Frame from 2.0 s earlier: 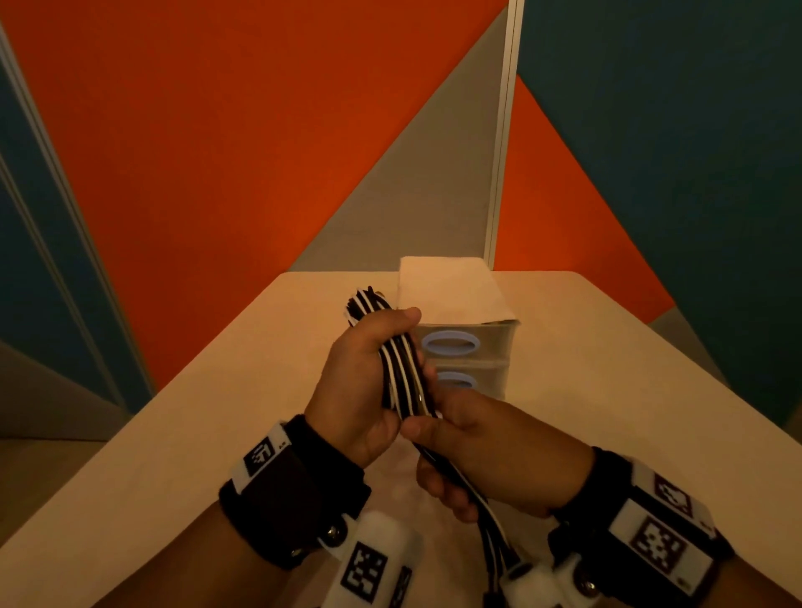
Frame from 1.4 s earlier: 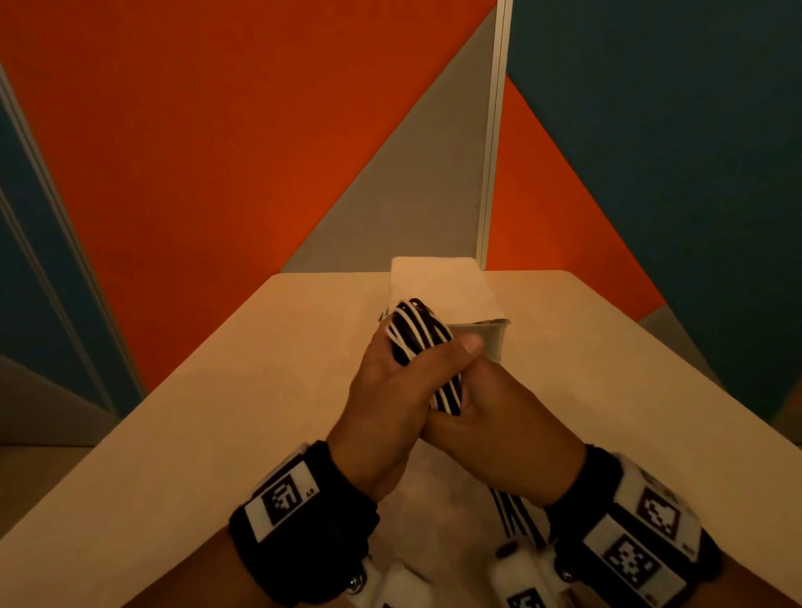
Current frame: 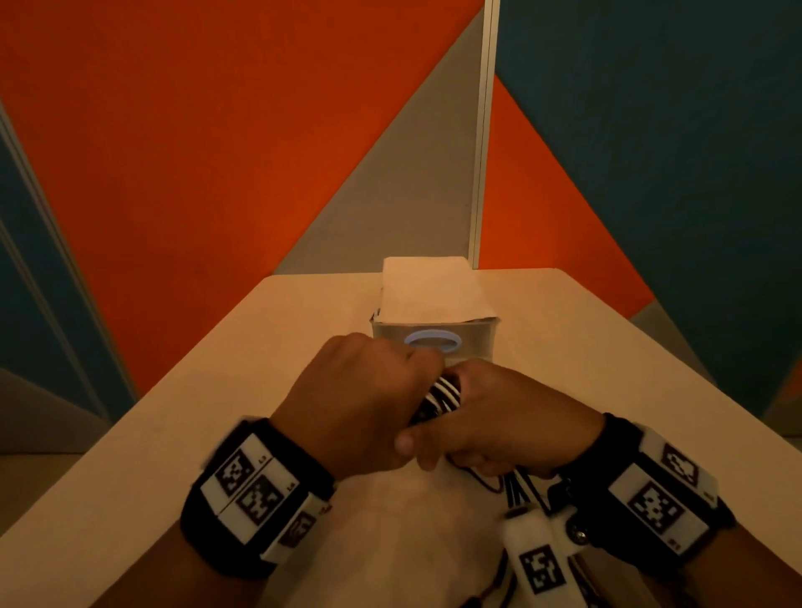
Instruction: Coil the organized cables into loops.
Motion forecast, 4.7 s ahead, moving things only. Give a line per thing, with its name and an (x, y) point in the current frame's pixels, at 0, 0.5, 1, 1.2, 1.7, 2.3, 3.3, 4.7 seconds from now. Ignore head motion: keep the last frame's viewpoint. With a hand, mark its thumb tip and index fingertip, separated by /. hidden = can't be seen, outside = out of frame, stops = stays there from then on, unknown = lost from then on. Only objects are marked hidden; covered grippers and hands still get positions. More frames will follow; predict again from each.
bundle of black, white and tan cables: (437, 397) (390, 348) (386, 352) (389, 362) (388, 367) (377, 369) (435, 357) (398, 373)
left hand: (433, 434)/(425, 388) (428, 403)/(376, 355) (424, 350)/(411, 360) (440, 342)/(411, 356) (427, 351)/(409, 367) (398, 325)/(413, 330) (449, 403)/(408, 267) (387, 393)/(381, 351)
right hand: (401, 445)/(414, 442) (431, 348)/(428, 376) (412, 362)/(412, 403) (402, 371)/(414, 435) (396, 386)/(402, 442) (378, 408)/(385, 471) (421, 383)/(406, 365) (421, 381)/(423, 401)

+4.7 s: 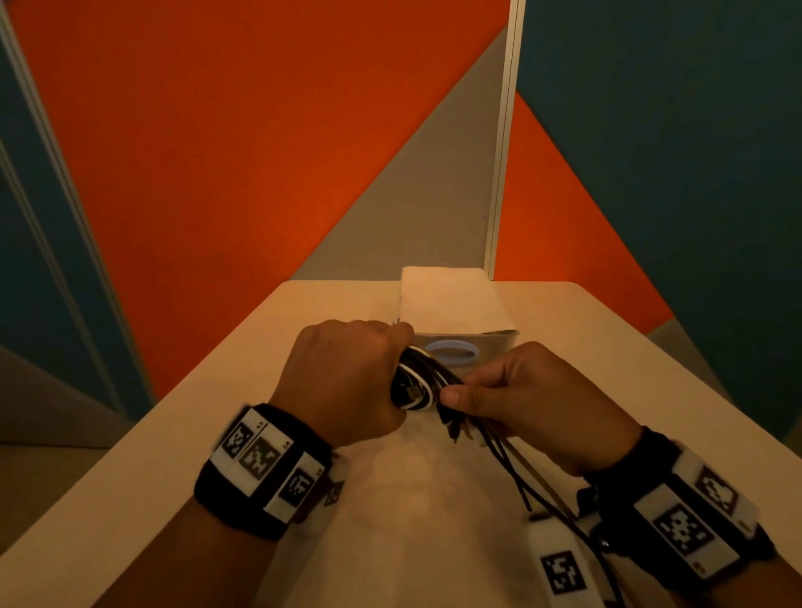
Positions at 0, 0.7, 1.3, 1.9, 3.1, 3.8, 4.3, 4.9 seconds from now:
bundle of black, white and tan cables: (419, 381) (418, 377) (415, 366) (401, 352) (410, 364) (430, 369) (401, 349) (433, 358)
left hand: (406, 401)/(401, 359) (406, 399)/(398, 352) (400, 382)/(387, 341) (397, 382)/(370, 343) (431, 410)/(446, 359) (468, 402)/(480, 360) (435, 357)/(424, 357) (464, 368)/(467, 350)
right hand: (443, 390)/(444, 410) (441, 403)/(431, 405) (445, 379)/(432, 374) (439, 374)/(418, 370) (438, 384)/(436, 368) (451, 364)/(435, 362) (419, 417)/(440, 414) (422, 422)/(409, 337)

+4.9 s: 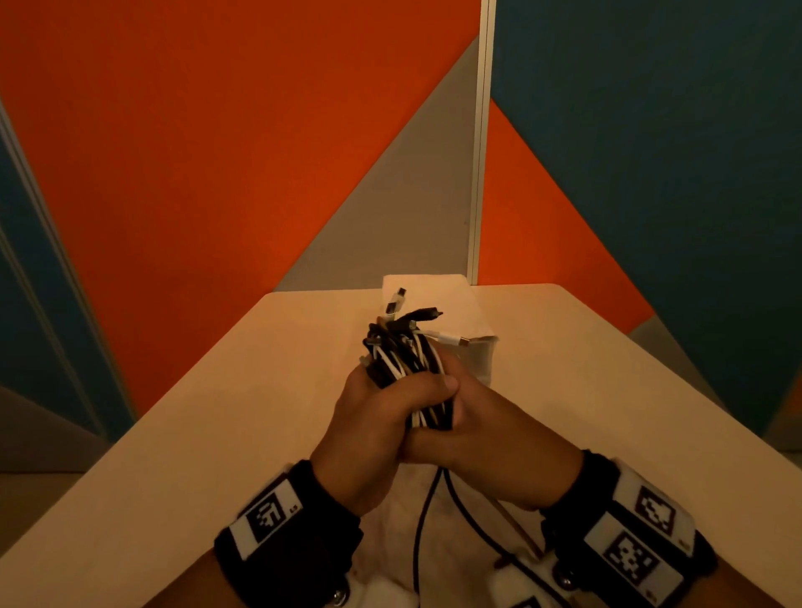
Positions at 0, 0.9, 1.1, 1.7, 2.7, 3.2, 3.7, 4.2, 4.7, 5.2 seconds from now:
bundle of black, white and tan cables: (410, 370) (416, 394) (415, 395) (437, 440) (440, 432) (436, 423) (392, 388) (372, 368) (378, 358) (373, 357)
left hand: (440, 379)/(444, 359) (463, 390)/(436, 350) (468, 406)/(435, 349) (414, 559)/(469, 387) (421, 477)/(425, 419) (424, 467)/(431, 407) (392, 437)/(387, 385) (404, 394)/(403, 359) (416, 352)/(415, 347) (416, 349)/(415, 358)
right hand: (400, 436)/(384, 350) (407, 438)/(381, 417) (414, 438)/(405, 447) (425, 463)/(399, 456) (422, 458)/(413, 443) (426, 464)/(406, 389) (421, 421)/(413, 393) (429, 368)/(432, 408) (410, 388)/(410, 435) (408, 391)/(392, 437)

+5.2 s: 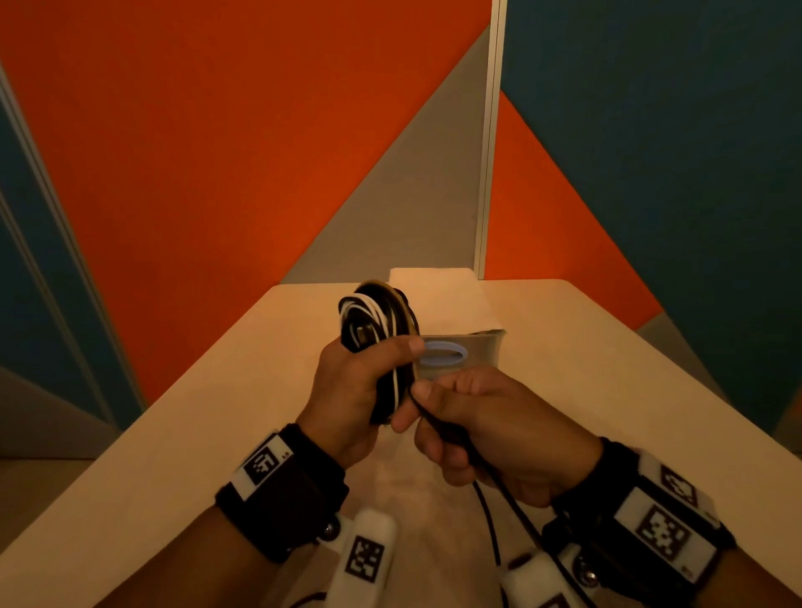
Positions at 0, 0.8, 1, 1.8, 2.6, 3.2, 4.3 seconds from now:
bundle of black, white and tan cables: (381, 347) (412, 356) (421, 355) (448, 410) (408, 379) (390, 364) (396, 385)
left hand: (424, 341)/(422, 350) (449, 368)/(444, 344) (470, 368)/(453, 342) (456, 434)/(498, 358) (422, 416)/(398, 361) (430, 384)/(396, 356) (450, 351)/(447, 355)
right hand: (416, 381)/(400, 427) (406, 436)/(393, 354) (408, 420)/(391, 356) (423, 434)/(401, 404) (436, 352)/(424, 377) (437, 372)/(433, 381) (422, 389)/(434, 397)

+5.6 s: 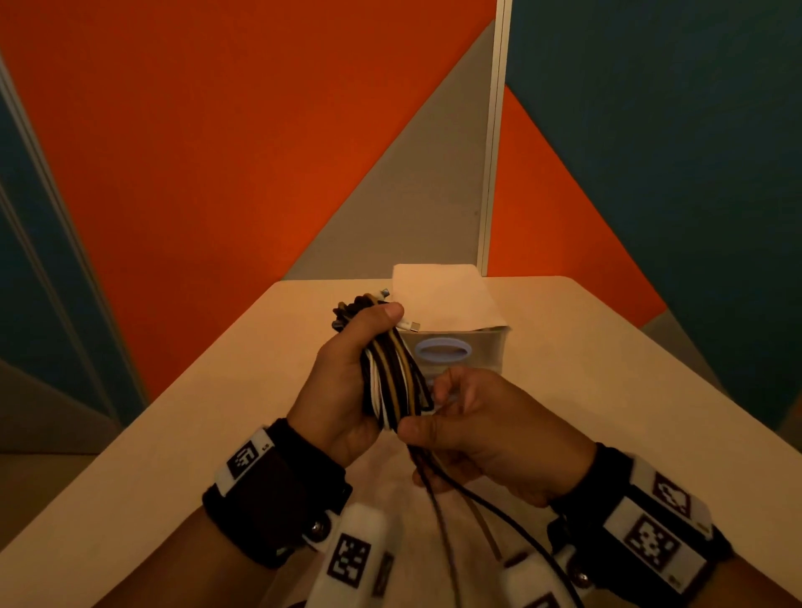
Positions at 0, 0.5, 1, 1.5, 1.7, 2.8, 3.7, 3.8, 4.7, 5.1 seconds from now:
bundle of black, white and tan cables: (390, 367) (429, 376) (437, 386) (451, 434) (452, 416) (380, 343) (400, 353) (390, 350) (407, 353) (383, 347)
left hand: (402, 299)/(403, 316) (458, 344)/(454, 339) (426, 496)/(448, 288) (465, 438)/(477, 370) (470, 426)/(451, 377) (408, 342)/(404, 336) (428, 393)/(402, 353) (418, 373)/(399, 344) (458, 353)/(445, 337) (414, 332)/(409, 326)
right hand: (397, 431)/(431, 404) (406, 424)/(396, 350) (430, 413)/(405, 395) (437, 463)/(440, 459) (428, 465)/(407, 406) (439, 343)/(426, 401) (452, 338)/(454, 385) (451, 340)/(457, 383) (438, 342)/(458, 405) (423, 380)/(411, 426)

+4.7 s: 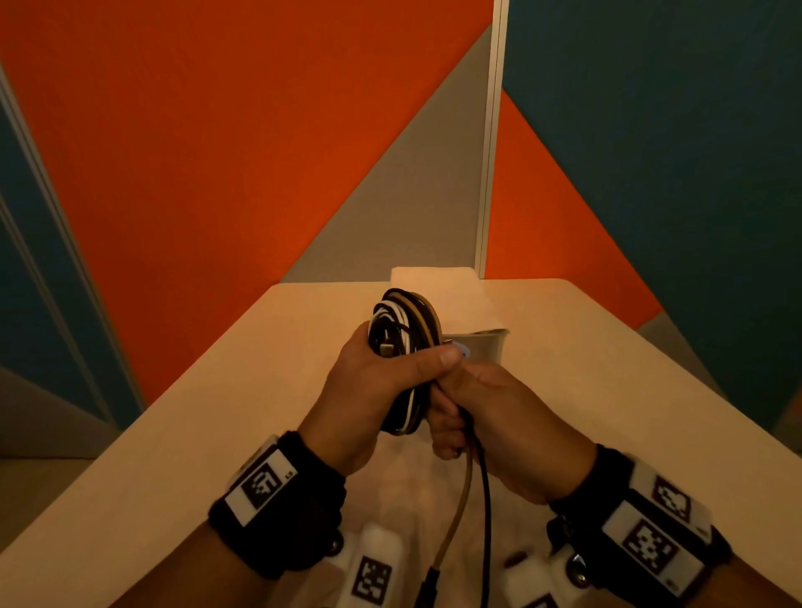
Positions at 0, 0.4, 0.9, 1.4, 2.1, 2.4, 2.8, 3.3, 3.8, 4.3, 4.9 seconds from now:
bundle of black, white and tan cables: (406, 357) (382, 351) (405, 347) (367, 336) (388, 349) (417, 363) (425, 365) (420, 366) (431, 353) (436, 363) (444, 352)
left hand: (457, 357)/(443, 341) (413, 336)/(408, 330) (445, 358)/(429, 332) (393, 329)/(403, 326) (426, 344)/(436, 334) (452, 370)/(459, 343) (456, 375)/(465, 345) (453, 377)/(455, 356) (473, 403)/(435, 335) (420, 324)/(433, 320) (412, 334)/(430, 304)
right hand: (437, 347)/(457, 409) (422, 384)/(410, 430) (409, 408)/(429, 456) (400, 410)/(397, 465) (440, 373)/(441, 340) (446, 366)/(429, 347) (462, 345)/(436, 340) (462, 355)/(442, 362) (429, 357)/(415, 330) (444, 339)/(425, 318) (416, 366)/(429, 306)

